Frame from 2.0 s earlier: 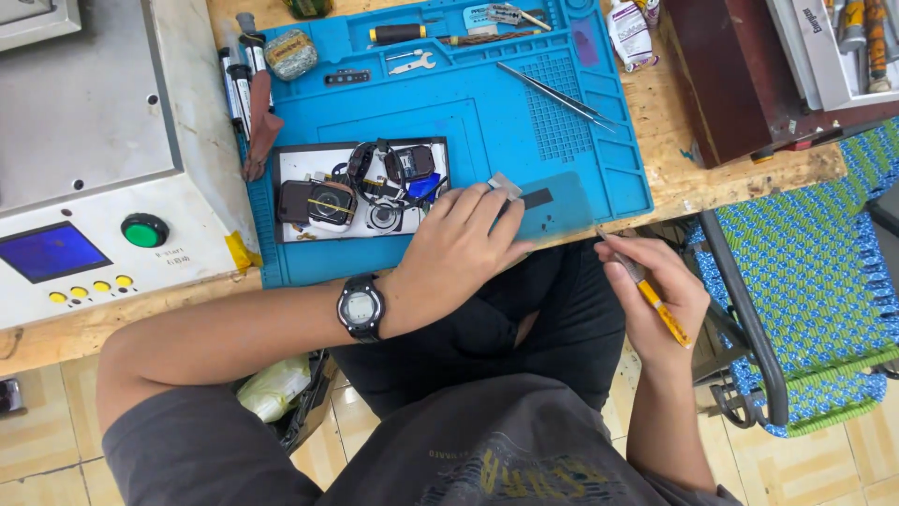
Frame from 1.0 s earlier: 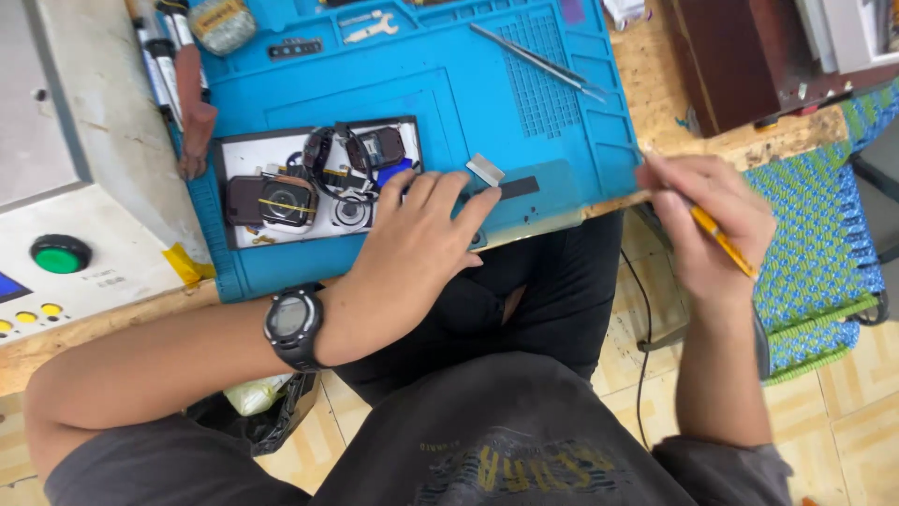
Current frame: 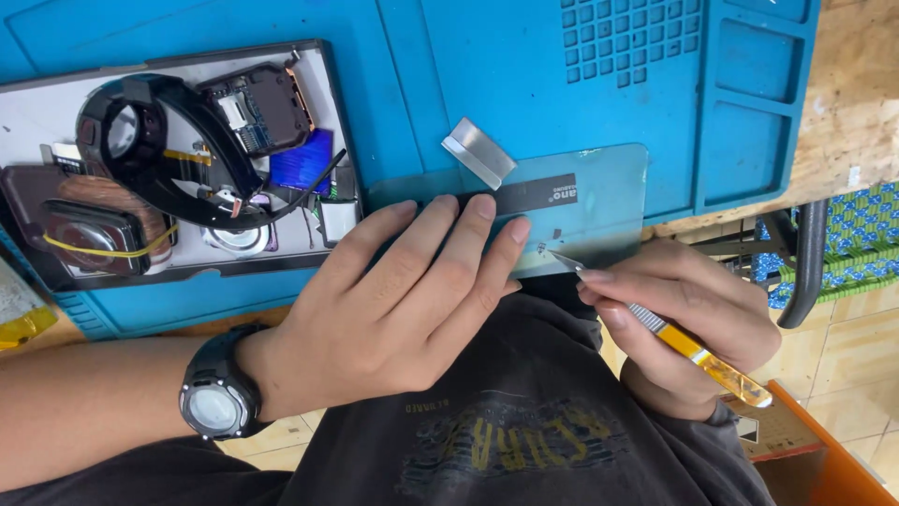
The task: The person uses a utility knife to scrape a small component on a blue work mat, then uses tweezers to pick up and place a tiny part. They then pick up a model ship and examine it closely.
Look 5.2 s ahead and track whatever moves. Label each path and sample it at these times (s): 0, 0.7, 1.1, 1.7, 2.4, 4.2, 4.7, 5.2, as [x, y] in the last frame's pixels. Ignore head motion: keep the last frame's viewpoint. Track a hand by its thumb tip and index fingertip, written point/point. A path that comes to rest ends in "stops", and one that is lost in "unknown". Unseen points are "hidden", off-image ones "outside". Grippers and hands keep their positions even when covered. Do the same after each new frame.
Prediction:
yellow-handled utility knife: [670, 335] [664, 328] [661, 324] [662, 321] [669, 316] hidden [760, 110] [760, 110]
silver tweezers: hidden hidden hidden hidden hidden hidden [752, 326] [697, 290]
left hand: [514, 272]/[519, 225] [513, 257]/[519, 217] [510, 258]/[520, 215] [500, 253]/[517, 218] [495, 250]/[507, 218] [500, 312]/[488, 278] [492, 305]/[487, 244] [482, 291]/[484, 237]

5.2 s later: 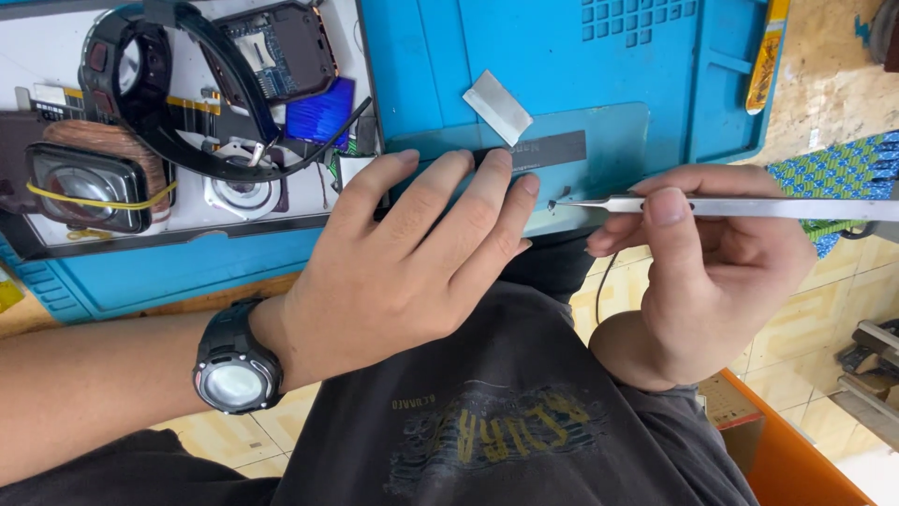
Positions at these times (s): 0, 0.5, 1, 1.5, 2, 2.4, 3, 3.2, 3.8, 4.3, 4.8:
silver tweezers: [737, 207] [734, 196] [790, 374] outside outside outside outside outside outside outside outside
tiny black part: [552, 204] [551, 203] [606, 301] [626, 410] [616, 414] [608, 402] [604, 408] [602, 408] [591, 400] [582, 398] [595, 370]
left hand: [529, 230]/[526, 180] [526, 228]/[521, 181] [553, 303]/[573, 283] outside outside outside [563, 500]/outside outside [567, 497]/outside [551, 498]/outside [560, 469]/[577, 476]
right hand: [662, 183]/[650, 195] [661, 173]/[646, 188] [786, 370]/[743, 335] outside outside outside outside outside outside outside outside

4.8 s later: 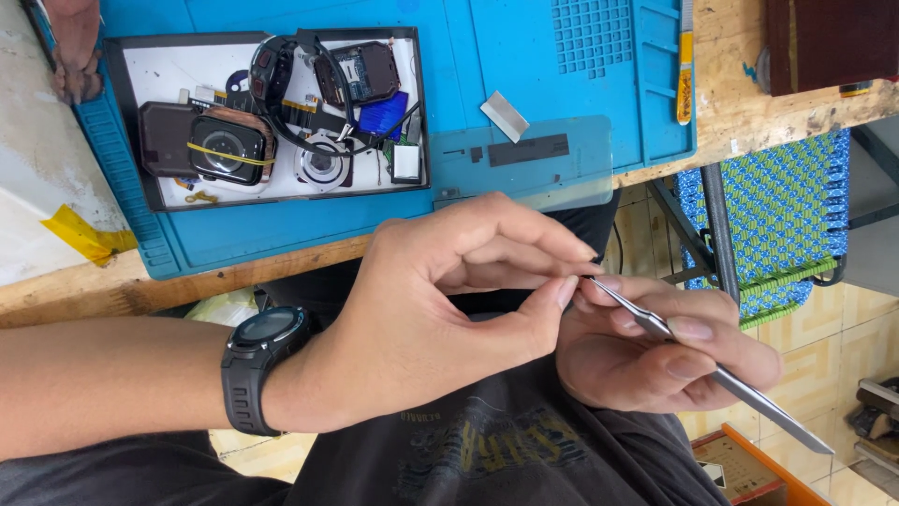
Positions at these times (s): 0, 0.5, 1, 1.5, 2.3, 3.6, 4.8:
silver tweezers: [712, 368] [707, 368] [704, 372] [706, 367] [699, 368] [694, 367] [701, 357]
left hand: [566, 291]/[576, 274] [567, 291]/[574, 274] [559, 288]/[566, 277] [565, 288]/[572, 269] [557, 285]/[563, 273] stops
right hand: [705, 374]/[693, 339] [701, 375]/[690, 343] [697, 376]/[690, 345] [702, 372]/[689, 339] [689, 373]/[681, 342] [676, 365]/[678, 340] [694, 365]/[682, 332]

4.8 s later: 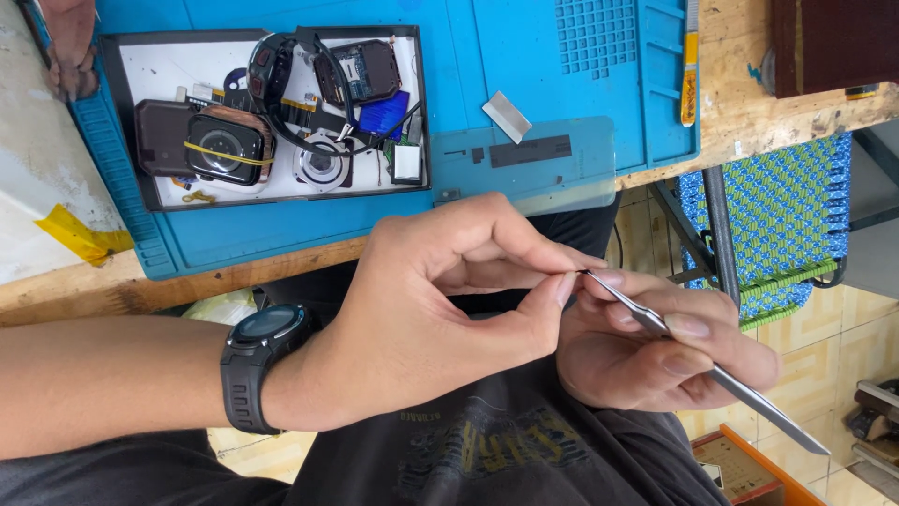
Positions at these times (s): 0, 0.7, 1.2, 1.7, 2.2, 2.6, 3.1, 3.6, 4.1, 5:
silver tweezers: [708, 364] [703, 365] [766, 286] outside outside outside outside [783, 141] [704, 140] [698, 136]
tiny black part: [582, 271] [576, 273] [618, 232] [596, 91] outside outside [594, 37] [587, 172] [536, 176] [536, 175]
left hand: [565, 286]/[568, 278] [560, 291]/[550, 284] [570, 271]/[570, 277] [489, 369]/[488, 355] [496, 331]/[482, 325] [461, 313]/[486, 328] [564, 396]/[505, 378] [569, 296]/[555, 290] [528, 200]/[535, 181] [545, 204]/[547, 173]
right hand: [701, 372]/[688, 338] [693, 370]/[683, 337] [754, 268]/[716, 259] outside outside outside outside [693, 145]/[680, 146] [620, 147]/[606, 162] [616, 143]/[605, 153]

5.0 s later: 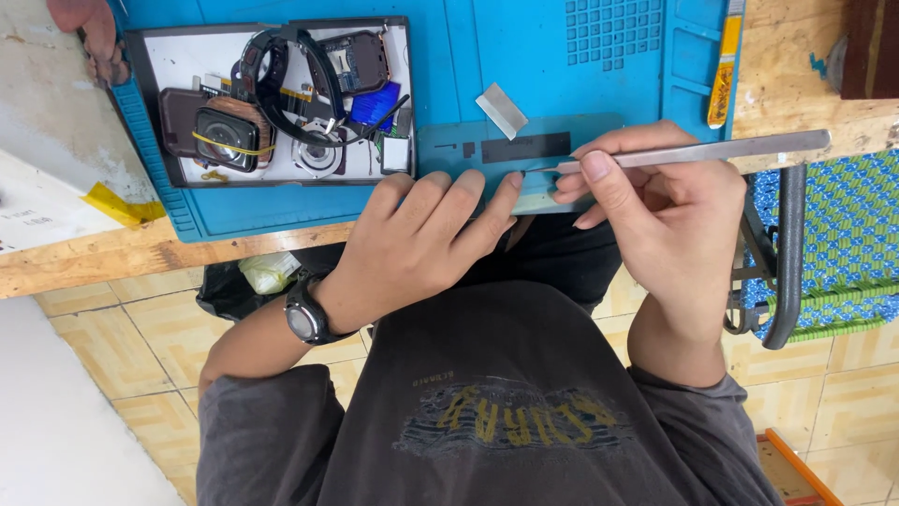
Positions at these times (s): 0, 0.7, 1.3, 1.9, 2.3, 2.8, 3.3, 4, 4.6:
silver tweezers: [681, 155] [686, 146] [670, 159] [720, 180] [715, 175] [704, 174] [699, 156] stops
left hand: [508, 212]/[514, 180] [505, 216]/[504, 182] [508, 197]/[506, 180] [502, 248]/[500, 233] [552, 215]/[549, 200] [552, 186]/[554, 183] [551, 186]/[553, 179] [552, 187]/[553, 178] [550, 199]/[549, 186]
right hand: [589, 154]/[582, 162] [594, 155]/[589, 152] [575, 164]/[572, 164] [661, 166]/[649, 171] [650, 173]/[644, 171] [634, 173]/[633, 169] [634, 159]/[643, 160] stops

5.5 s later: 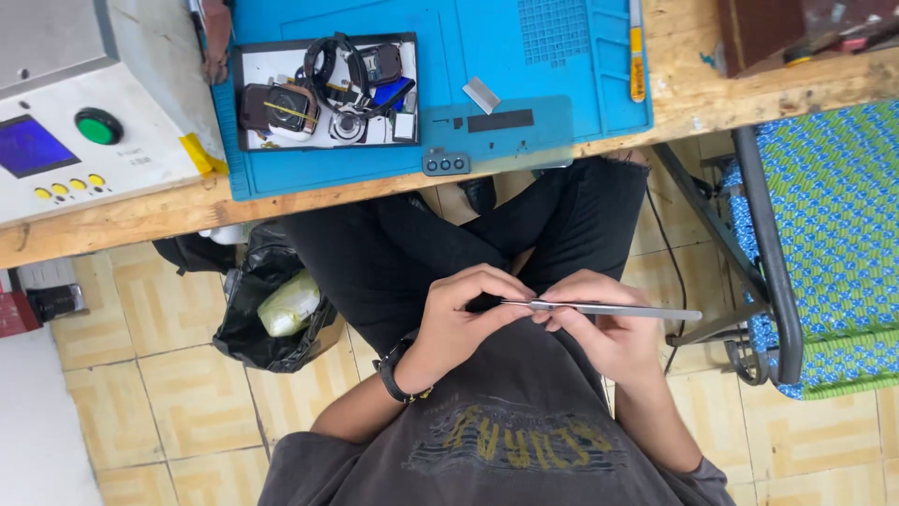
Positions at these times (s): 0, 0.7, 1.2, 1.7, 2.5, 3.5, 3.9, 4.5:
silver tweezers: [607, 309] [557, 375] [342, 382] [486, 14] [484, 24] stops
left hand: [533, 312]/[529, 297] [415, 306]/[432, 349] [374, 257]/[378, 292] [348, 270]/[333, 299] [442, 65]/[399, 79] [436, 74]/[407, 82] [437, 73]/[411, 78] [440, 72]/[388, 75]
right hand: [550, 308]/[545, 296] [511, 425]/[503, 433] [319, 411]/[315, 392] [482, 39]/[489, 32] outside outside outside outside

